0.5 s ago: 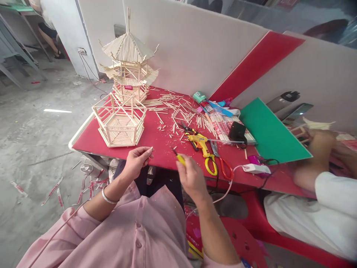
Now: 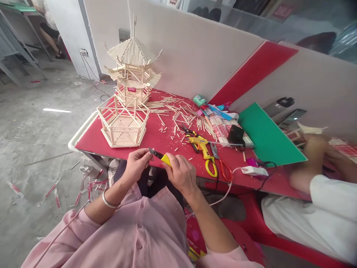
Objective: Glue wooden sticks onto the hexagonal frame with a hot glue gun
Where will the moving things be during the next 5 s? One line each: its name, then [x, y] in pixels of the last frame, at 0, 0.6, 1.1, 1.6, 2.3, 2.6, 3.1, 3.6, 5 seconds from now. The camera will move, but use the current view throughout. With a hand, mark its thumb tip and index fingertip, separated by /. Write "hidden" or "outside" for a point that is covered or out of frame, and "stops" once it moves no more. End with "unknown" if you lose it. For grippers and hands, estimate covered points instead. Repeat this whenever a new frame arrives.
yellow utility knife: [165, 159] [183, 145] [163, 164] [165, 164] [195, 151] [162, 166] [164, 162] [166, 143] [170, 146]
thin wooden stick: [150, 152] [149, 159] [147, 157] [148, 158] [141, 160] [144, 158] [144, 160] [136, 155] [127, 143]
left hand: [155, 151]/[154, 155] [152, 158]/[151, 161] [152, 158]/[150, 162] [152, 159]/[151, 161] [146, 161]/[147, 163] [148, 158]/[148, 162] [148, 161]/[146, 168] [139, 156]/[141, 157] [124, 137]/[126, 147]
right hand: [164, 162]/[167, 153] [185, 147]/[184, 150] [170, 161]/[166, 161] [171, 163]/[166, 161] [189, 149]/[189, 150] [167, 163]/[162, 161] [166, 155]/[164, 154] [165, 144]/[172, 138] [130, 138]/[131, 145]

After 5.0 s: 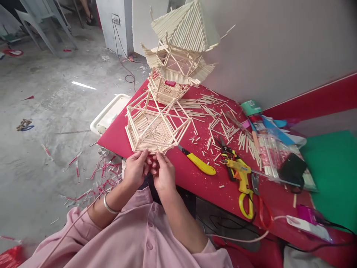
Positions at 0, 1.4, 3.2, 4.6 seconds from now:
yellow hot glue gun: [240, 170] [240, 170] [244, 170] [177, 163]
right hand: [157, 150]/[156, 157] [159, 148]/[158, 157] [239, 177]/[239, 175] [164, 162]/[175, 172]

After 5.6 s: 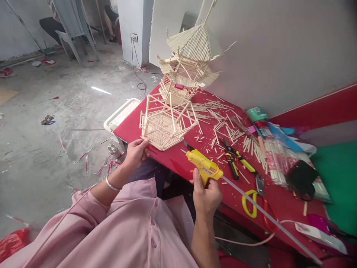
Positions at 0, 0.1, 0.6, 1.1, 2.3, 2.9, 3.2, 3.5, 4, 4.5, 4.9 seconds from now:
yellow hot glue gun: [204, 165] [204, 166] [203, 168] [202, 166] [200, 165] [198, 165] [200, 161] [197, 156] [199, 156] [173, 150] [169, 148]
thin wooden stick: [151, 143] [152, 143] [161, 147] [163, 145] [163, 146] [163, 145] [164, 145] [166, 145] [164, 145] [153, 143] [151, 142]
left hand: [153, 138]/[149, 145] [154, 137]/[149, 145] [160, 140]/[157, 149] [161, 139]/[160, 143] [161, 139]/[159, 142] [160, 139]/[159, 143] [161, 138]/[159, 143] [161, 138]/[160, 143] [161, 138]/[160, 144] [150, 144]/[151, 153] [148, 142]/[149, 151]
right hand: [195, 169]/[196, 178] [195, 169]/[196, 178] [194, 169]/[194, 178] [195, 169]/[195, 177] [194, 168]/[193, 176] [193, 168]/[192, 175] [194, 166]/[193, 169] [194, 161]/[193, 162] [194, 160]/[196, 166] [168, 151]/[179, 150] [167, 149]/[173, 146]

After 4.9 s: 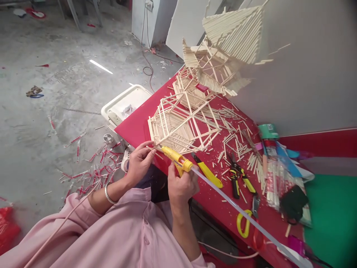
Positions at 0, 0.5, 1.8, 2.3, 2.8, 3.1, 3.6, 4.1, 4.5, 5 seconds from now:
yellow hot glue gun: [178, 160] [177, 158] [176, 159] [176, 159] [176, 159] [176, 159] [183, 163] [200, 175] stops
thin wooden stick: [158, 150] [158, 150] [158, 150] [158, 150] [158, 150] [158, 150] [167, 156] [171, 155] stops
left hand: [155, 150]/[155, 161] [154, 149]/[154, 160] [155, 149]/[154, 161] [155, 149]/[154, 161] [155, 149]/[154, 161] [155, 149]/[153, 161] [168, 150]/[162, 161] [171, 147]/[167, 153] stops
right hand: [175, 161]/[183, 159] [175, 161]/[183, 157] [176, 162]/[182, 157] [177, 163]/[182, 157] [177, 162]/[181, 157] [177, 162]/[181, 158] [178, 163]/[188, 160] [196, 177]/[204, 173] [197, 178]/[202, 171] [197, 178]/[201, 172]

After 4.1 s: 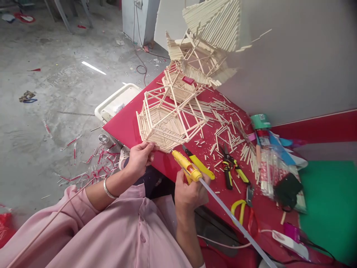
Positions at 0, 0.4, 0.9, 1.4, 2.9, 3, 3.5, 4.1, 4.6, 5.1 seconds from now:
yellow hot glue gun: [187, 166] [185, 165] [186, 166] [218, 170] [239, 184] stops
right hand: [186, 170]/[194, 165] [187, 170]/[192, 164] [187, 171]/[192, 164] [209, 172]/[211, 176] [165, 158]/[162, 148] [165, 158]/[161, 149] [175, 154]/[175, 146] [171, 148]/[170, 146] stops

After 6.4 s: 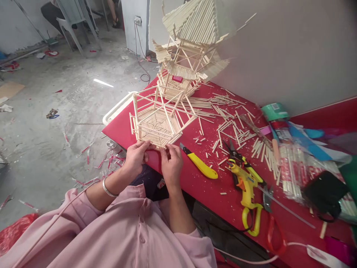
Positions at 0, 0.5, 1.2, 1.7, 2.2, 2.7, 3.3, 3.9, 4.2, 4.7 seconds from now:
left hand: [153, 139]/[151, 146] [153, 140]/[152, 147] [149, 140]/[149, 149] [149, 139]/[147, 147] [149, 138]/[147, 147] [138, 142]/[138, 143] [139, 140]/[140, 141] [139, 139]/[141, 141] [139, 142]/[140, 144] [148, 138]/[147, 147]

